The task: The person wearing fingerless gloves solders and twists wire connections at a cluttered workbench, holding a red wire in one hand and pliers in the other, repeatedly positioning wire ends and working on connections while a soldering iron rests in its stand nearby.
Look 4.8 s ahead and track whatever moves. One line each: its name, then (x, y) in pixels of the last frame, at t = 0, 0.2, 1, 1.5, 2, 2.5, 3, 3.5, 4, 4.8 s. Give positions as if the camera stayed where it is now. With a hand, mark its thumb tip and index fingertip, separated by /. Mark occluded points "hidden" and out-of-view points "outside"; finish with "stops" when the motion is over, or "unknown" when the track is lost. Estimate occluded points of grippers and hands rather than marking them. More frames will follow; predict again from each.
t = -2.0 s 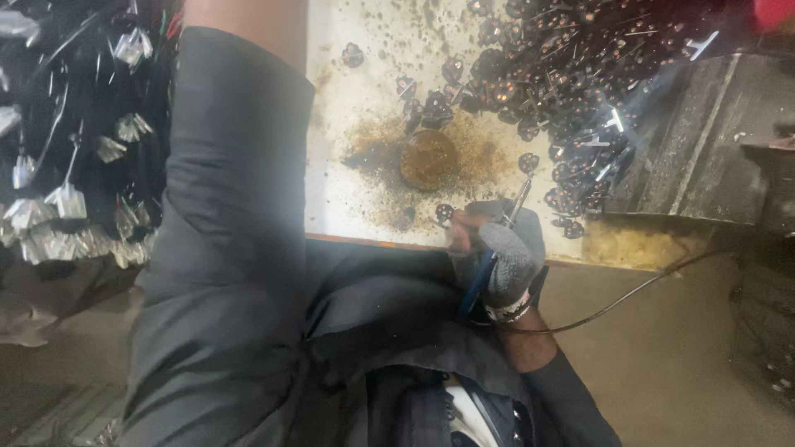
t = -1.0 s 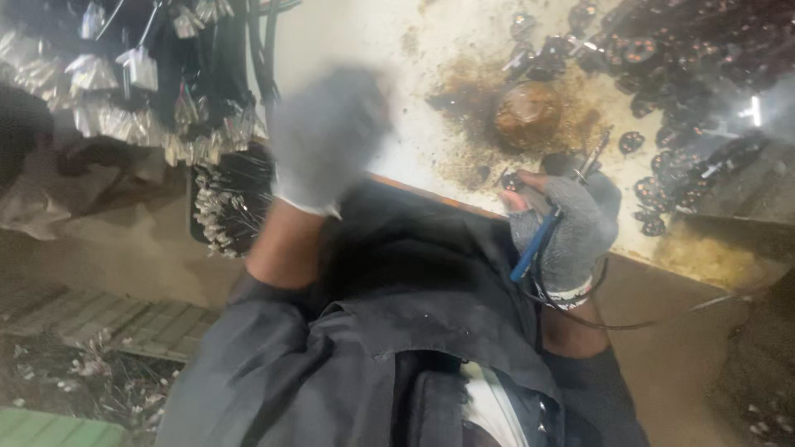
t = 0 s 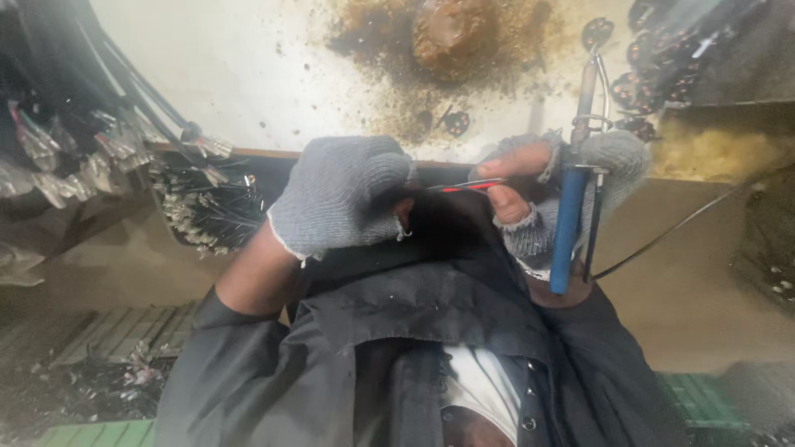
blue-handled soldering iron: (576, 174) (565, 171) (548, 157) (550, 164) (519, 157) (546, 172) (507, 207) (498, 208) (508, 209) (512, 193)
black cable with red and green wires: (445, 189) (443, 196) (430, 161) (386, 127) (389, 89) (443, 144) (451, 151) (453, 151) (455, 147) (457, 144)
left hand: (402, 214)/(404, 191) (406, 220)/(412, 183) (446, 171)/(429, 157) (426, 130)/(408, 129) (426, 76)/(408, 82) (434, 146)/(436, 130) (434, 149)/(436, 132) (443, 153)/(434, 134) (439, 146)/(439, 129) (440, 140)/(434, 129)
right hand: (496, 179)/(502, 169) (479, 182)/(489, 172) (456, 167)/(465, 162) (471, 148)/(485, 145) (462, 138)/(476, 114) (475, 186)/(494, 151) (471, 203)/(485, 178) (473, 203)/(478, 192) (479, 206)/(489, 188) (481, 187)/(496, 165)

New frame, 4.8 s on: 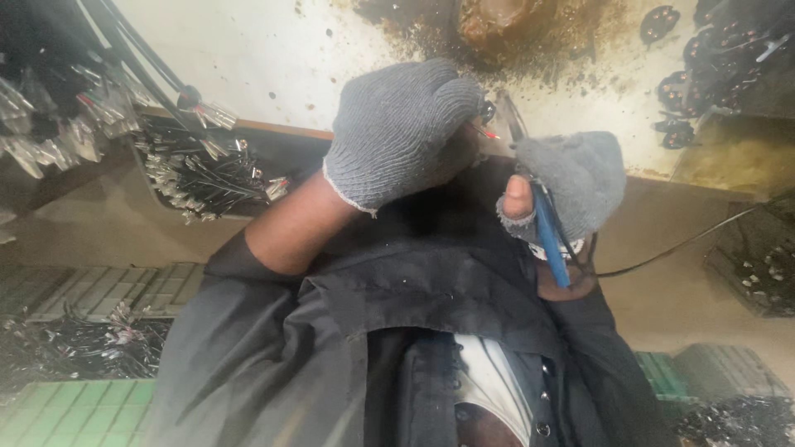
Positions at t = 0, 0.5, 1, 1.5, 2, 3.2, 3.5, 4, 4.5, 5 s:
blue-handled soldering iron: (535, 189) (529, 194) (527, 194) (580, 150) (582, 163) (577, 159) (575, 153) (575, 164) (582, 141) (573, 141)
black cable with red and green wires: (483, 132) (483, 132) (482, 126) (467, 141) (482, 161) (475, 160) (476, 160) (473, 168) (410, 55) (416, 53)
small round black connector: (486, 110) (486, 108) (486, 104) (487, 99) (489, 129) (473, 86) (487, 97) (468, 103) (475, 113) (482, 124)
left hand: (465, 126)/(461, 114) (461, 122)/(457, 115) (464, 116)/(465, 110) (448, 142)/(453, 115) (473, 173)/(472, 157) (472, 172)/(459, 153) (480, 169)/(468, 158) (472, 172)/(456, 168) (446, 56)/(423, 53) (450, 55)/(428, 49)
right hand: (504, 180)/(520, 157) (500, 183)/(513, 163) (493, 176)/(510, 153) (525, 153)/(524, 138) (497, 169)/(504, 161) (492, 166)/(503, 156) (489, 161)/(499, 157) (478, 167)/(488, 165) (505, 122)/(512, 125) (499, 128)/(506, 128)

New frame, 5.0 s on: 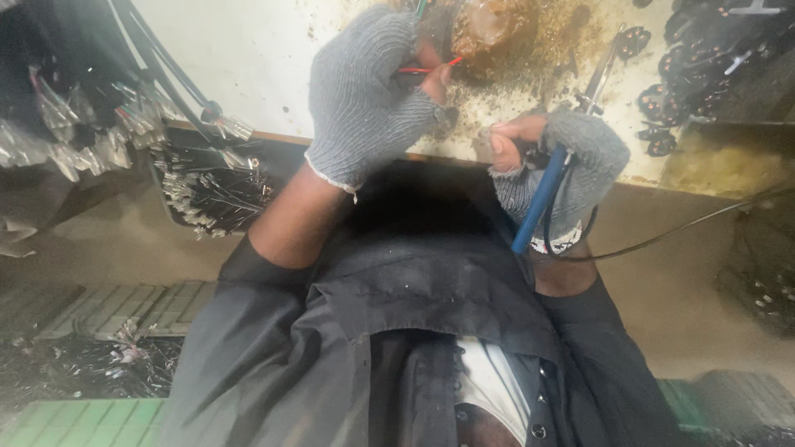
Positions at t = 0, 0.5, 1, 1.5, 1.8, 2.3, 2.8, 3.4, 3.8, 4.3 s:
blue-handled soldering iron: (562, 149) (569, 177) (515, 159) (529, 152) (531, 153) (519, 204) (511, 209) (517, 207) (501, 210) (508, 206)
black cable with red and green wires: (415, 71) (439, 189) (432, 150) (453, 126) (456, 122) (458, 123) stops
left hand: (445, 73)/(425, 67) (462, 213)/(457, 201) (445, 154)/(433, 147) (455, 130)/(451, 124) (459, 128)/(451, 124) (456, 117)/(448, 120) (463, 136)/(449, 124) (465, 128)/(451, 120) (456, 138)/(452, 121) (460, 125)/(448, 122)
right hand: (492, 139)/(500, 139) (485, 175)/(501, 144) (472, 138)/(480, 129) (470, 135)/(492, 122) (463, 139)/(497, 121) (480, 200)/(504, 169) (484, 197)/(500, 192) (491, 197)/(502, 183) (483, 196)/(495, 204) (487, 186)/(499, 190)

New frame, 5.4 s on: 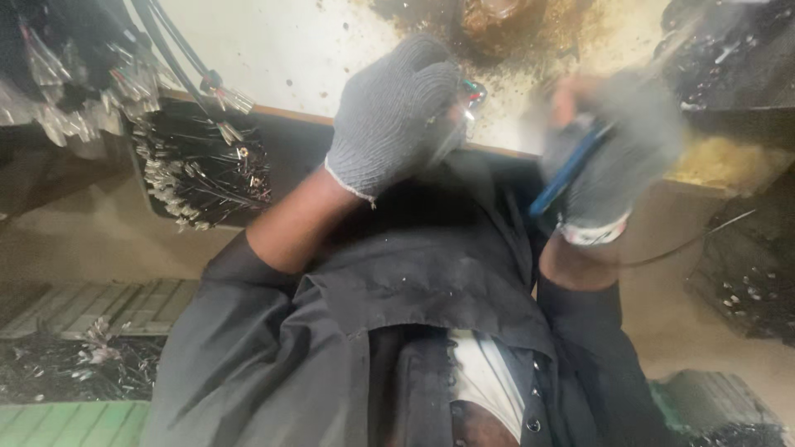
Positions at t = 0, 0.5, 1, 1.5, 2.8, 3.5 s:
blue-handled soldering iron: (599, 130) (568, 136) (557, 134) (514, 154) (543, 134) (536, 126)
black cable with red and green wires: (462, 93) (438, 82) (457, 96) (462, 89) hidden hidden
small round black connector: (473, 92) (463, 77) (475, 94) (475, 86) hidden hidden
left hand: (470, 101)/(452, 99) (434, 90)/(420, 82) (449, 107)/(443, 97) (456, 101)/(452, 90) unknown
right hand: (569, 83)/(577, 91) (503, 125)/(527, 126) (521, 94)/(533, 97) (489, 135)/(492, 129) (516, 95)/(523, 87) (527, 94)/(524, 97)

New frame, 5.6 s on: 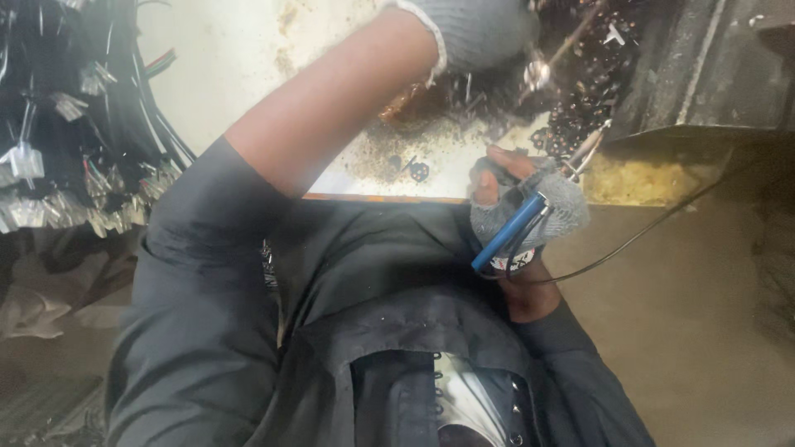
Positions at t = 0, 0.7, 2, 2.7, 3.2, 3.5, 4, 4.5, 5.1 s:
blue-handled soldering iron: (543, 199) (575, 211) (457, 197) (504, 209) (509, 195) (501, 198) (496, 195) (491, 196) (469, 194)
black cable with red and green wires: hidden hidden hidden (419, 209) (408, 203) (407, 196) (403, 202) (380, 163) (377, 140)
right hand: (482, 180)/(493, 156) (502, 173)/(509, 154) (412, 181)/(435, 176) (413, 229)/(428, 209) (420, 218)/(434, 208) (418, 212)/(433, 206) (420, 212)/(432, 209) (438, 185)/(446, 188) (418, 185)/(431, 174)

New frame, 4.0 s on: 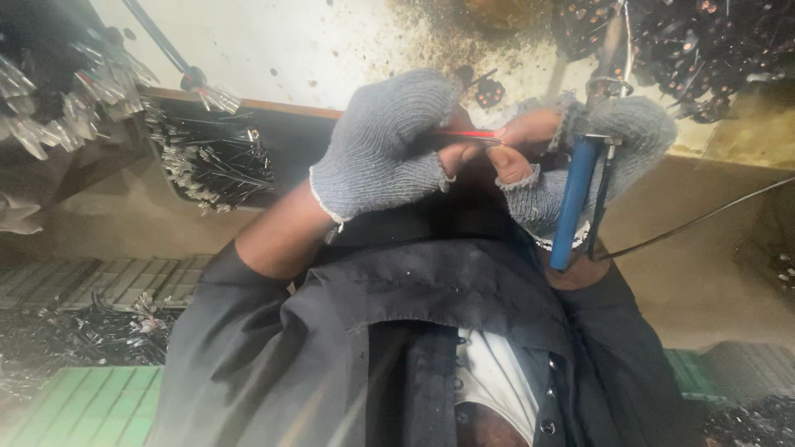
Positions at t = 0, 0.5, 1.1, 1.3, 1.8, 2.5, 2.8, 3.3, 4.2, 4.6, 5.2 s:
blue-handled soldering iron: (589, 137) (584, 137) (553, 132) (570, 140) (552, 194) (521, 196) (522, 193) (524, 194) (613, 164) (591, 121) (596, 136)
black cable with red and green wires: (457, 133) (438, 73) (438, 36) (450, 100) (483, 104) (491, 108) (493, 106) (494, 108) (488, 102) (491, 105) (479, 118)
small round black connector: (489, 92) (489, 92) (485, 96) (485, 94) (485, 90) (487, 86) (489, 88) (489, 88) (490, 95) (488, 91) (501, 81)
left hand: (472, 155)/(450, 118) (445, 90)/(439, 82) (461, 50)/(436, 38) (450, 101)/(439, 88) (460, 118)/(452, 98) (462, 129)/(455, 112) (474, 121)/(460, 101) (469, 124)/(462, 103) (474, 108)/(468, 92) (472, 118)/(465, 100) (453, 131)/(463, 111)
right hand: (478, 147)/(493, 144) (509, 112)/(518, 117) (481, 109)/(503, 96) (494, 147)/(515, 100) (508, 202)/(520, 167) (503, 176)/(512, 184) (510, 173)/(521, 182) (503, 180)/(510, 198) (519, 144)/(525, 141) (506, 130)/(518, 111) (497, 129)/(511, 124)

